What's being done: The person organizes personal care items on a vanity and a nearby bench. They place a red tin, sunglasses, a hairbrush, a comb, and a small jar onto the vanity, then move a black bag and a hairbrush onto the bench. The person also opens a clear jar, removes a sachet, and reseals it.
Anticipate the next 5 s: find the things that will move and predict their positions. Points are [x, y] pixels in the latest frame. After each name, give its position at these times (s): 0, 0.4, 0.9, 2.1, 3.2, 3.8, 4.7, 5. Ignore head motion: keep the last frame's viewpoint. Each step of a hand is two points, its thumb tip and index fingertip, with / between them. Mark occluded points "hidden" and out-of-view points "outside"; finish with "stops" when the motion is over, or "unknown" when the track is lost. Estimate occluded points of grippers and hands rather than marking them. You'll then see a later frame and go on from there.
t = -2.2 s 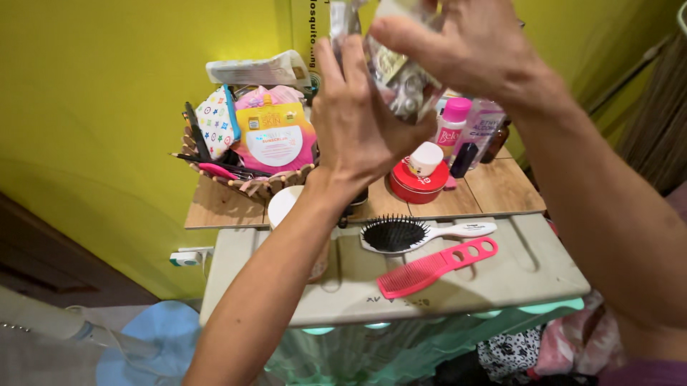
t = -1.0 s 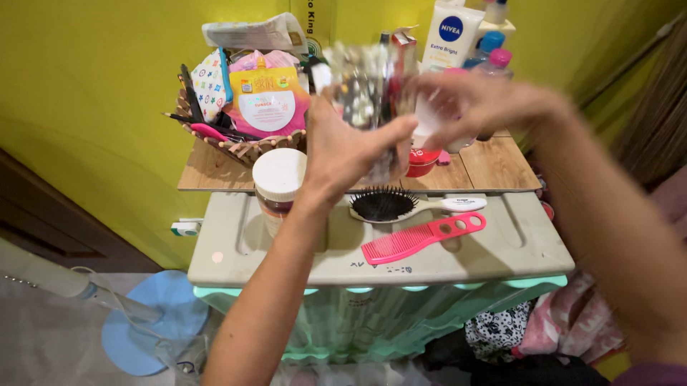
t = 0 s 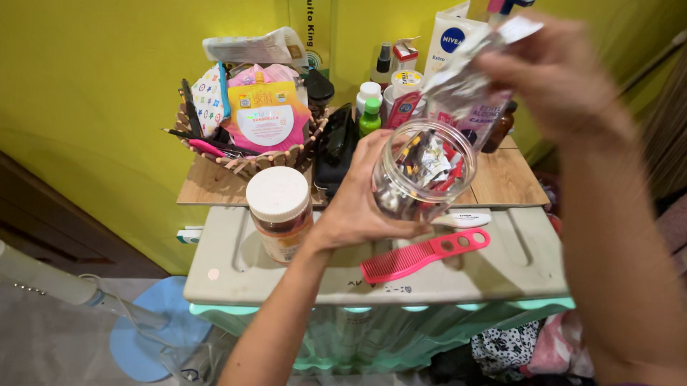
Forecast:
clear plastic jar of pill packs: [421, 174] [410, 155] [401, 168] [425, 149] [424, 141] [390, 91] [378, 93] [390, 103]
translucent jar lid: hidden hidden hidden hidden hidden [388, 194] [461, 64] [386, 59]
silver foil sachet: [472, 73] [436, 102] [421, 115] [428, 118] [419, 128] [385, 80] [371, 78] [378, 99]
left hand: [426, 230]/[408, 136] [424, 189]/[383, 123] [423, 201]/[374, 125] [414, 182]/[386, 111] [418, 175]/[386, 101] [399, 132]/[339, 63] [400, 138]/[327, 61] [414, 152]/[354, 70]
right hand: [475, 62]/[474, 54] [448, 93]/[450, 69] [425, 112]/[410, 70] [440, 93]/[453, 74] [438, 122]/[433, 111] [464, 56]/[448, 54] [453, 82]/[445, 31] [395, 86]/[360, 38]

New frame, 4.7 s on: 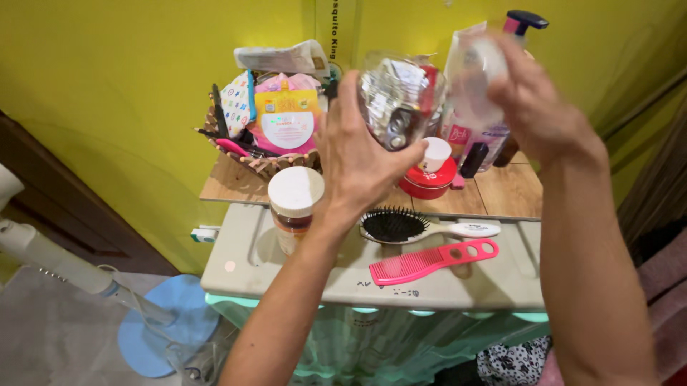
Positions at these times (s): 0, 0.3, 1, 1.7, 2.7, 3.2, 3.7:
clear plastic jar of pill packs: [398, 102] [409, 111] [390, 128] [386, 124] [355, 23] [358, 49] [353, 73]
translucent jar lid: [479, 77] [412, 71] [378, 53] [356, 14] outside [351, 12] [345, 53]
silver foil sachet: [393, 88] [398, 108] hidden hidden hidden hidden hidden
orange-labelled jar with white lid: [295, 209] [295, 209] [295, 209] [295, 209] [295, 209] [295, 209] [290, 156]
left hand: [418, 144]/[352, 72] [430, 158]/[377, 80] [410, 144]/[396, 86] [333, 113]/[407, 117] [387, 59]/outside [303, 217]/[334, 142] [293, 176]/[305, 129]
right hand: [469, 94]/[464, 47] [417, 96]/[384, 52] [400, 63]/[364, 45] [445, 41]/[362, 12] [336, 12]/outside [352, 51]/outside [351, 81]/[352, 45]

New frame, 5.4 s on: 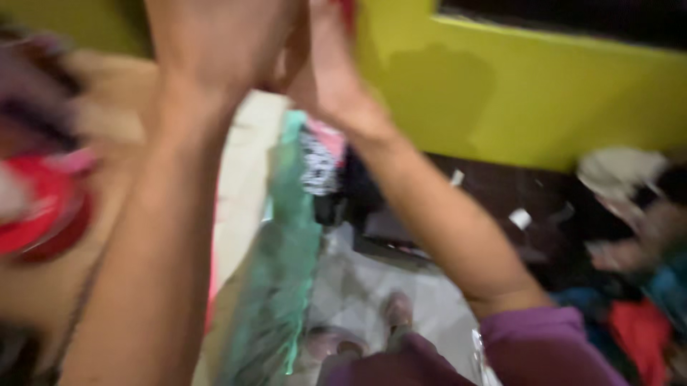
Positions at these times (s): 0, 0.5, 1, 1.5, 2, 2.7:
right hand: [249, 33]/[261, 14] [502, 121]/[501, 111] [481, 139]/[487, 126] [431, 154]/[432, 145] [450, 164]/[455, 153] [596, 256]/[603, 250]

